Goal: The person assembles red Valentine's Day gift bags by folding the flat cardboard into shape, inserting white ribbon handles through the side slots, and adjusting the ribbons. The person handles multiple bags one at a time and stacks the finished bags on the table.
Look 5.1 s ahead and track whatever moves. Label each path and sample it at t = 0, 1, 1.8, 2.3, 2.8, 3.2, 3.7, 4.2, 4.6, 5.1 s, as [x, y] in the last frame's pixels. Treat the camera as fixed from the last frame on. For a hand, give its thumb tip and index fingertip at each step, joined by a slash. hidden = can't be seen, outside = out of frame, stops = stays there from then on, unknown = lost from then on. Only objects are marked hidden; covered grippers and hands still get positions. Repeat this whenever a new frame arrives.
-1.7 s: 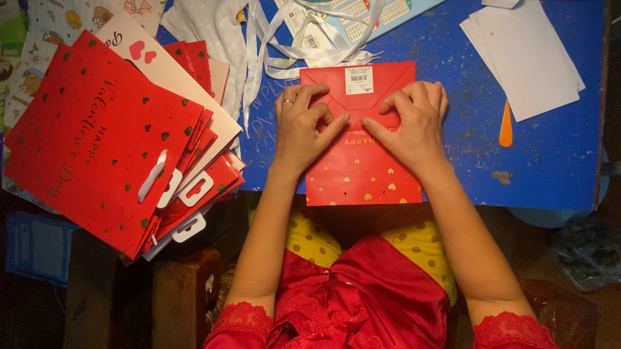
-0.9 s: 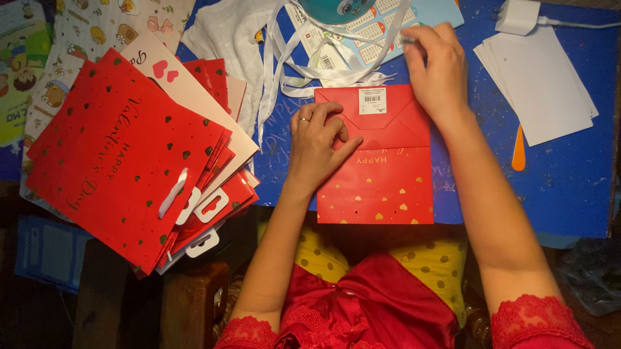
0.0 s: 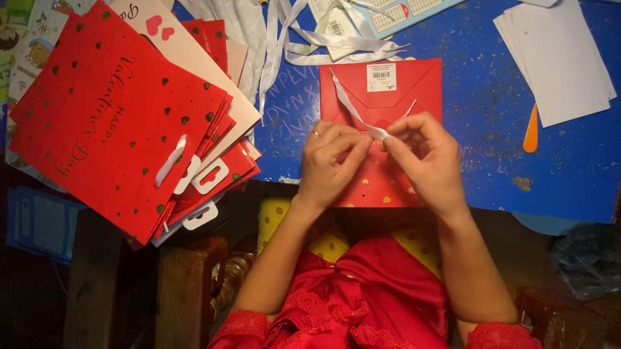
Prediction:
small red Valentine's gift bag: [381, 131] [381, 131] [381, 131] [381, 112] [400, 121] [399, 124] [361, 137] [350, 123] stops
white ribbon handle: [364, 121] [324, 205] [349, 199] [362, 194] [506, 251] [366, 166] [463, 105] [365, 103] [363, 101] [365, 111]
left hand: [368, 143]/[367, 141] [296, 196]/[290, 181] [347, 206]/[347, 188] [362, 204]/[354, 181] [365, 220]/[374, 212] [370, 215]/[381, 216] [313, 204]/[320, 208] [305, 195]/[316, 197] [314, 199]/[322, 198] [314, 201]/[320, 188]
right hand: [389, 139]/[392, 131] [388, 216]/[388, 208] [370, 203]/[369, 188] [379, 185]/[378, 181] [562, 166]/[561, 160] [407, 179]/[404, 171] [437, 119]/[434, 114] [326, 171]/[320, 163] [320, 185]/[313, 172] [324, 190]/[313, 177]

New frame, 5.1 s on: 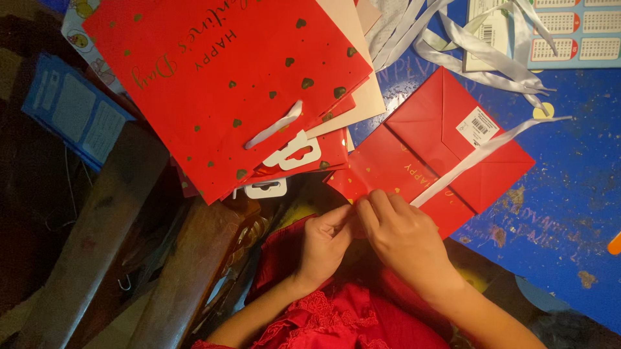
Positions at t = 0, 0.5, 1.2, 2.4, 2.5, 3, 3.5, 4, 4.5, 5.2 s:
small red Valentine's gift bag: [431, 160] [432, 165] [431, 173] [426, 170] [426, 171] [430, 171] [435, 170] stops
white ribbon handle: [466, 163] [473, 171] [460, 181] [411, 175] [412, 175] [404, 170] [389, 184] [386, 182] [384, 182] [393, 183]
left hand: [354, 221]/[365, 210] [354, 212]/[358, 211] [325, 223]/[329, 221] [363, 247]/[371, 250] [364, 249]/[369, 246] [381, 244]/[387, 240] [388, 247]/[394, 243] [387, 250]/[392, 242] [388, 250]/[393, 249] [392, 253]/[393, 245]
right hand: [376, 221]/[372, 204] [369, 211]/[376, 202] [370, 217]/[373, 207] [451, 242]/[448, 218] [434, 238]/[431, 227] [423, 231]/[419, 230] [420, 246]/[414, 255] [415, 241]/[409, 248] [409, 237]/[402, 246] [431, 259]/[430, 248]

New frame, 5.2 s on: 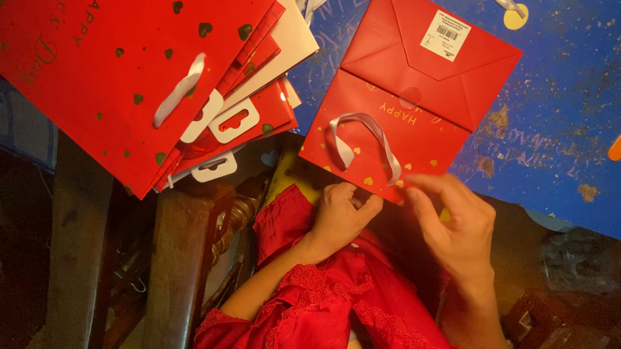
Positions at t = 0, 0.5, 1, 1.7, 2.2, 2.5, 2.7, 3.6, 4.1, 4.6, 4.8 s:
white ribbon handle: [359, 117] [383, 122] [397, 129] [400, 131] [403, 131] [413, 145] [413, 145] [408, 165] [417, 163] [413, 172] [411, 172]
left hand: [378, 195]/[378, 186] [397, 207]/[395, 210] [408, 220]/[404, 215] [373, 137]/[392, 95] [380, 122]/[391, 89] [384, 134]/[396, 104] [389, 143]/[395, 132] [387, 151]/[391, 146] [412, 152]/[417, 141] [412, 146]/[416, 140] [409, 147]/[416, 141]
right hand: [413, 190]/[411, 179] [402, 210]/[399, 190] [410, 193]/[397, 188] [413, 193]/[405, 192] [415, 205]/[411, 209] [422, 219]/[432, 210] [386, 214]/[394, 201] [359, 228]/[357, 225] [431, 201]/[426, 196] [418, 205]/[412, 199] [374, 205]/[370, 183]

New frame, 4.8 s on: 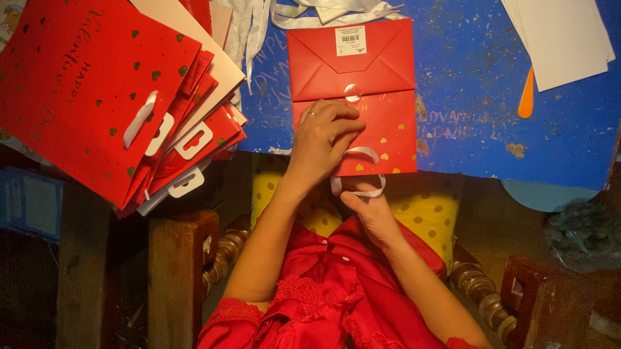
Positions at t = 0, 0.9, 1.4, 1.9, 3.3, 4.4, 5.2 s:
small red Valentine's gift bag: [353, 98] [352, 98] [354, 98] [350, 98] [365, 76] [349, 76] [336, 73]
white ribbon handle: [361, 151] [358, 162] [357, 161] [345, 157] [373, 178] hidden hidden
left hand: [355, 132]/[359, 126] [355, 133]/[359, 126] [338, 152]/[340, 142] [296, 171]/[282, 146] [357, 150]/[368, 126] [341, 153]/[350, 132] [342, 162]/[346, 150]
right hand: [345, 194]/[339, 178] [387, 179]/[381, 181] [424, 190]/[434, 184] [355, 173]/[358, 146] [406, 146]/[431, 122] [384, 142]/[383, 127] outside

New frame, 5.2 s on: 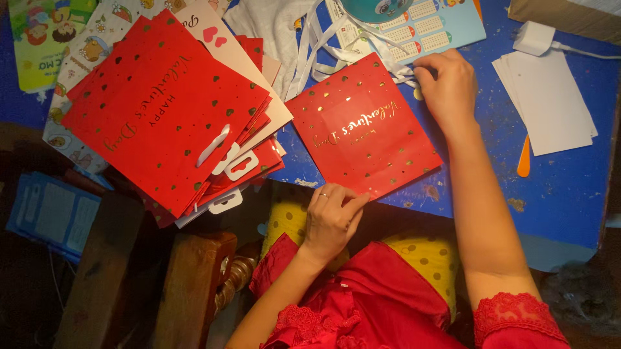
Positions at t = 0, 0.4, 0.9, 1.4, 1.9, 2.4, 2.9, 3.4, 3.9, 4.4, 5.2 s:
small red Valentine's gift bag: [364, 129] [360, 128] [355, 128] [356, 129] [358, 139] [361, 144] [372, 146] [372, 144] [372, 148] stops
white ribbon handle: [390, 64] [416, 65] [410, 115] [380, 124] [384, 140] [386, 143] [388, 139] [395, 139] [395, 137] [390, 134] [412, 162]
left hand: [360, 206]/[366, 195] [344, 203]/[351, 194] [344, 204]/[348, 198] [350, 203]/[347, 201] [354, 210]/[348, 212] [353, 213]/[350, 215] [362, 213]/[354, 216] [363, 214]/[355, 215] [363, 218]/[355, 218] [358, 220]/[354, 217] [360, 221]/[369, 207]
right hand: [413, 65]/[414, 58] [450, 67]/[453, 65] [415, 165]/[407, 161] [367, 185]/[363, 180] [365, 191]/[367, 186] [365, 199]/[366, 194] [378, 219]/[384, 215] [374, 230]/[379, 231] [375, 224]/[376, 219] [409, 137]/[405, 128] [466, 115]/[466, 115]

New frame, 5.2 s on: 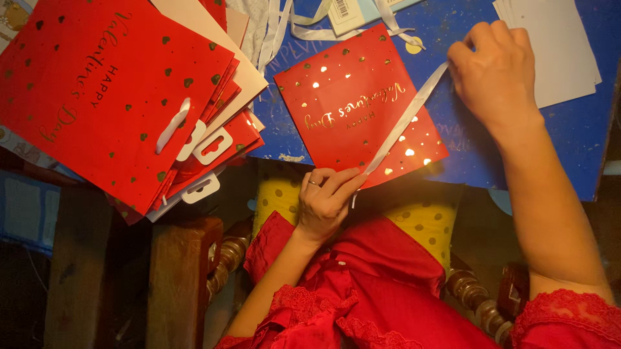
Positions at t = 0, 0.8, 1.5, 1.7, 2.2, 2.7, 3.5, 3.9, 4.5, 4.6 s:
small red Valentine's gift bag: [361, 111] [347, 107] [348, 107] [348, 107] [352, 107] [352, 123] [374, 123] stops
white ribbon handle: [406, 121] [360, 114] [342, 116] [336, 116] [340, 105] [328, 124] [370, 123] [368, 126] [373, 123] [373, 122]
left hand: [354, 189]/[363, 174] [346, 185]/[353, 170] [346, 185]/[353, 171] [345, 183]/[352, 169] [343, 183]/[352, 168] [342, 197]/[348, 186] [350, 194]/[350, 181] [347, 191]/[350, 179] [354, 189]/[358, 175] [353, 188]/[360, 174]
right hand: [463, 64]/[463, 64] [419, 135]/[416, 127] [391, 150]/[399, 150] [385, 156]/[395, 151] [416, 166]/[419, 164] [395, 186]/[400, 179] [398, 208]/[403, 209] [388, 226]/[398, 219] [355, 214]/[362, 212] [355, 211]/[359, 211]

